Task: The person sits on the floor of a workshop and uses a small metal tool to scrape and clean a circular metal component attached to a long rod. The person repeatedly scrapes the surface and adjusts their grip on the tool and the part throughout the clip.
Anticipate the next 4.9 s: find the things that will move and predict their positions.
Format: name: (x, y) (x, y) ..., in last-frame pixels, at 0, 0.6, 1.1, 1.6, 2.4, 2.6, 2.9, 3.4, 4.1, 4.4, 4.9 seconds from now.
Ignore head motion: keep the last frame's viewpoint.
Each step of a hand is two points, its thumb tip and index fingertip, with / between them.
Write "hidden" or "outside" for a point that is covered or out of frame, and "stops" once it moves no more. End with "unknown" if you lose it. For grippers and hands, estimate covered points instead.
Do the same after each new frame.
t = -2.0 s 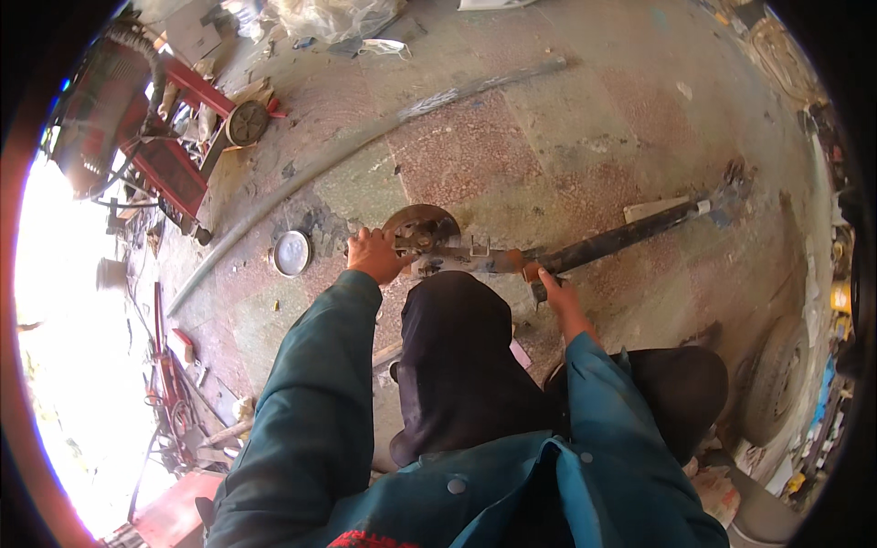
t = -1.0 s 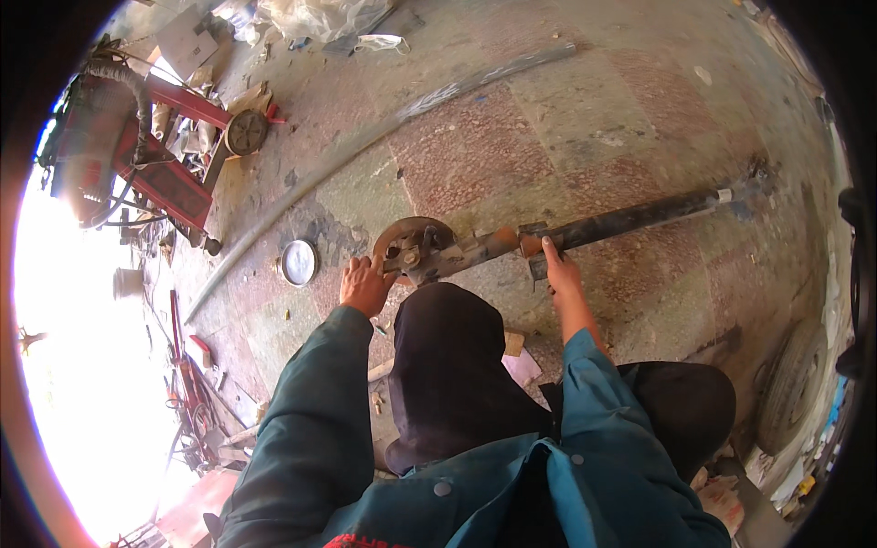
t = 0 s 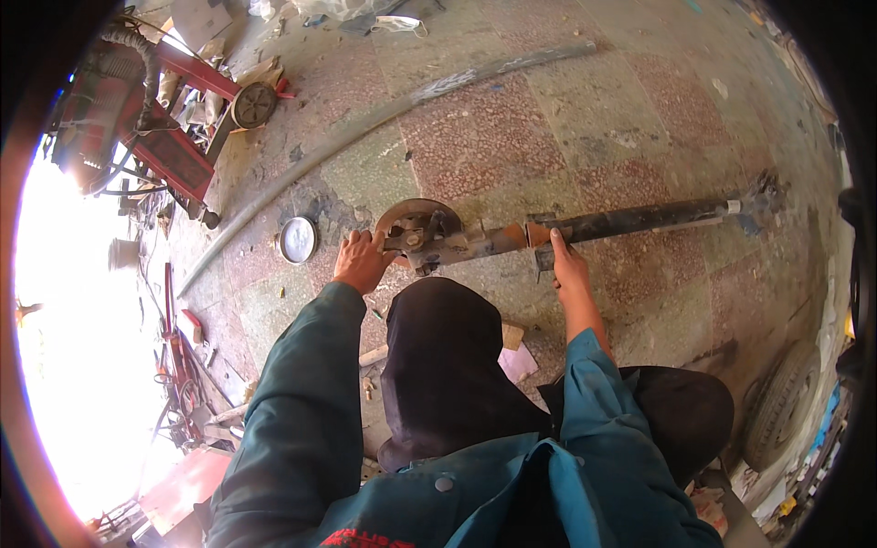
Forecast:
right hand: (556, 227)/(552, 246) (552, 228)/(549, 245) (551, 229)/(553, 244) (550, 229)/(551, 244) (550, 231)/(550, 246) (550, 233)/(549, 249) (548, 233)/(549, 249) (543, 240)/(558, 254) (738, 220)/(734, 207) (693, 330)/(699, 305) (673, 338)/(681, 305)

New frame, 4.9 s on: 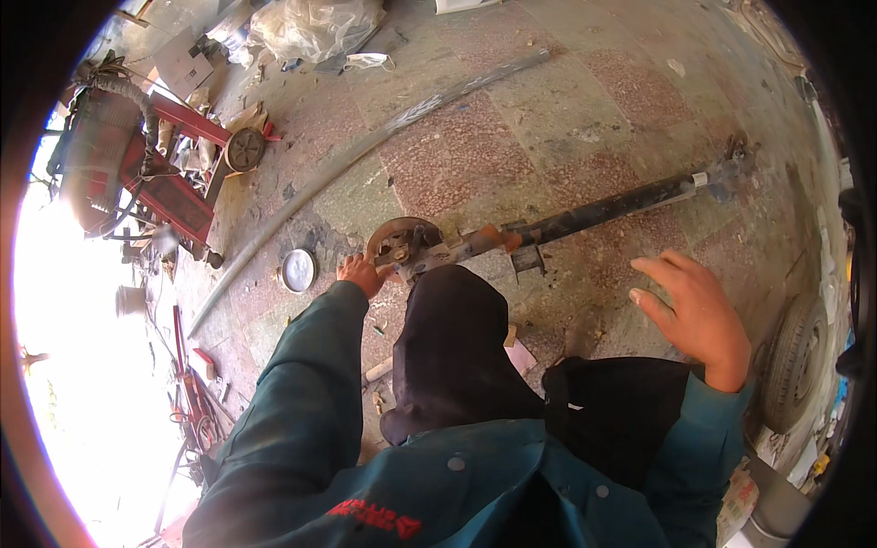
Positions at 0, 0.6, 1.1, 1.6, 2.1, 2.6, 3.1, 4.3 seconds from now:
right hand: (641, 296)/(644, 265) (626, 291)/(627, 259) (622, 291)/(624, 261) (625, 293)/(625, 261) (627, 292)/(628, 262) (615, 276)/(617, 252) (547, 252)/(562, 249) (528, 239)/(529, 245)

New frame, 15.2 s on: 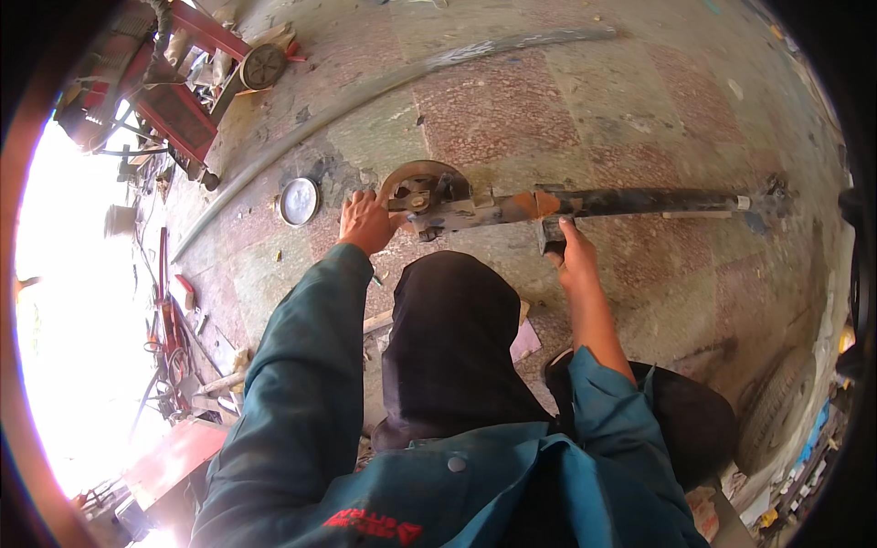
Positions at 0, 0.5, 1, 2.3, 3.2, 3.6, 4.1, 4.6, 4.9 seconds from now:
right hand: (563, 217)/(566, 221) (561, 215)/(561, 220) (554, 219)/(552, 220) (557, 220)/(553, 223) (558, 221)/(554, 222) (560, 222)/(556, 225) (559, 225)/(557, 227) (567, 228)/(581, 238) (673, 175)/(662, 188)

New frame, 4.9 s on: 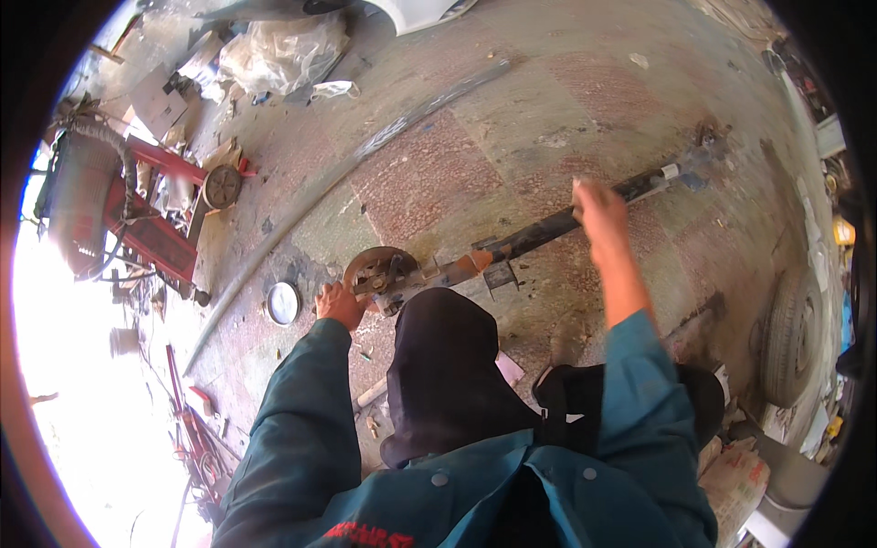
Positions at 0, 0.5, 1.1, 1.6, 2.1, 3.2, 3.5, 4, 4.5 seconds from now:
long metal axle with round hub: (529, 237) (527, 235) (513, 240) (501, 238) (511, 239) (524, 240) stops
left hand: (369, 299)/(348, 277) (366, 298)/(345, 276) (359, 299)/(337, 283) (350, 295)/(335, 282) (355, 303)/(334, 284) (370, 302)/(345, 285) stops
right hand: (576, 183)/(574, 197) (644, 298)/(651, 273) (602, 336)/(605, 294) (575, 505)/(585, 479) (557, 465)/(568, 444) (555, 385)/(545, 345) (555, 384)/(545, 344) (559, 384)/(550, 346) (564, 382)/(557, 346)

